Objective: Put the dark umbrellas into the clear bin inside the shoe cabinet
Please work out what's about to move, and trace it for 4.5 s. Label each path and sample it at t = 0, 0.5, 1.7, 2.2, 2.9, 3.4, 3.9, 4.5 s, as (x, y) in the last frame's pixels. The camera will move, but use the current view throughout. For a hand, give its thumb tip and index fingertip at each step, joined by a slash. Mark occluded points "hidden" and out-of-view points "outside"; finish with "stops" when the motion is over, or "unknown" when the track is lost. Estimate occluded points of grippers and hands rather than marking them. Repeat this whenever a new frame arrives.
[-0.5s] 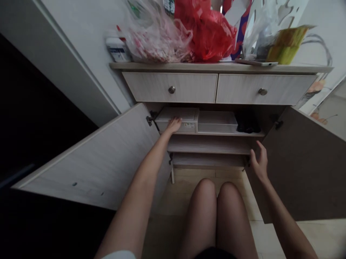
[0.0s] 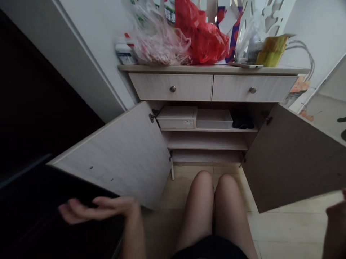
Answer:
left cabinet door: (122, 157) (128, 159) (180, 135) stops
right cabinet door: (292, 157) hidden (242, 136) (240, 133) stops
left hand: (103, 193)/(80, 187) (98, 182)/(98, 175) (204, 132)/(203, 132) (206, 127)/(205, 127) (206, 125)/(206, 125) (204, 125)/(205, 126) (188, 125)/(194, 138) (199, 123)/(200, 134)

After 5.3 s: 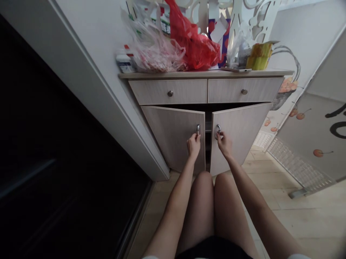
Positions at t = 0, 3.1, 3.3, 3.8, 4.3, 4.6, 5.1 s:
left cabinet door: (177, 138) (121, 156) stops
right cabinet door: (237, 137) (286, 149) stops
clear plastic bin: hidden (211, 121) (213, 122) (217, 145) (214, 169) stops
left hand: (199, 136)/(200, 136) (202, 125)/(202, 127) (199, 123)/(202, 124) (196, 149)/(200, 149) (195, 176)/(194, 170) (189, 170)/(192, 163) (187, 172)/(189, 166)
right hand: (217, 134)/(217, 134) (225, 124)/(225, 123) (229, 121)/(228, 122) (239, 150)/(237, 151) (239, 179)/(236, 181) (233, 136)/(234, 134) (233, 126)/(233, 124)

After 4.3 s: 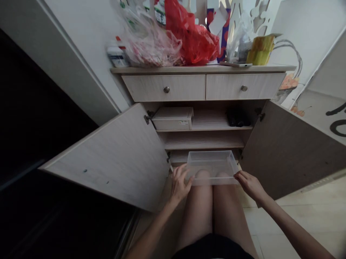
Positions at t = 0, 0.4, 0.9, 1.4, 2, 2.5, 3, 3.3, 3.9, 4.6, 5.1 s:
dark patterned folding umbrella: (232, 117) (232, 117) (229, 115) (226, 122) (211, 159) (209, 158) (210, 156) stops
black folding umbrella: (238, 117) (238, 117) (238, 117) (238, 117) (238, 117) (238, 117) (237, 116) (237, 117) (228, 133) (212, 162) (211, 166)
left hand: (193, 174)/(192, 169) (187, 168)/(190, 162) (185, 171)/(187, 164) (187, 171)/(189, 163) (187, 170)/(190, 163) (187, 171)/(189, 163) (187, 171)/(189, 164) (186, 171)/(186, 165) (186, 171)/(188, 164) stops
right hand: (238, 178)/(234, 180) (232, 134)/(233, 132) (232, 124)/(232, 121) (237, 127)/(237, 126) (229, 163)/(224, 159) (227, 161)/(223, 158) (236, 124)/(240, 120) (233, 124)/(240, 122) unknown

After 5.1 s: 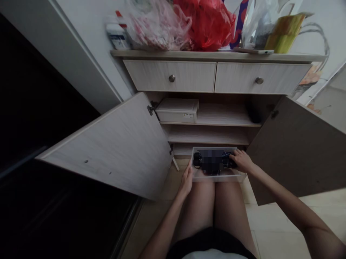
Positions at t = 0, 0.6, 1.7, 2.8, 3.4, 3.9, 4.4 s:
clear plastic bin: (217, 165) (218, 164) (218, 165) (218, 165) (218, 164) (218, 164) (232, 163)
white plastic box: (177, 111) (177, 111) (177, 111) (177, 111) (182, 111) (184, 116) (186, 121)
black folding umbrella: (215, 164) (216, 165) (214, 172) (214, 163) (217, 160) (219, 159) (232, 158)
navy folding umbrella: (254, 114) hidden (226, 165) (220, 170) (221, 168) (222, 167) (235, 168)
left hand: (190, 167)/(192, 158) (191, 167)/(191, 159) (191, 167)/(193, 159) (192, 154)/(191, 150) (189, 114)/(193, 111) unknown

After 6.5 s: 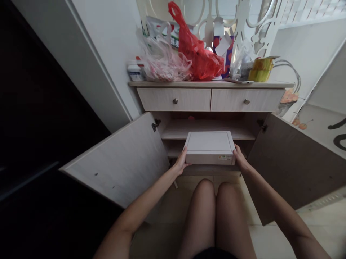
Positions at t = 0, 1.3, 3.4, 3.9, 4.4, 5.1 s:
left cabinet door: (123, 160) (123, 160) (123, 160) hidden hidden (181, 146)
right cabinet door: (288, 165) (288, 165) (288, 165) (288, 165) (270, 159) (243, 148)
white plastic box: (210, 147) (211, 129) (210, 122) stops
left hand: (187, 146)/(191, 149) (201, 139)/(200, 130) (177, 139)/(176, 135) unknown

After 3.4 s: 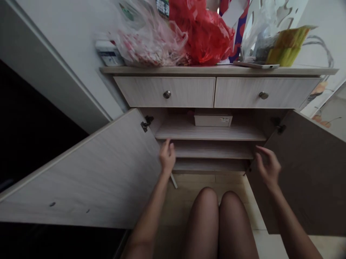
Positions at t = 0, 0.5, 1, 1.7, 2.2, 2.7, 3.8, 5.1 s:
left cabinet door: (92, 176) hidden hidden (176, 154) (177, 146) (177, 144) (175, 148) (176, 149)
right cabinet door: (308, 173) (308, 173) (291, 169) (258, 161) (249, 149) (247, 145) (251, 150) (247, 151)

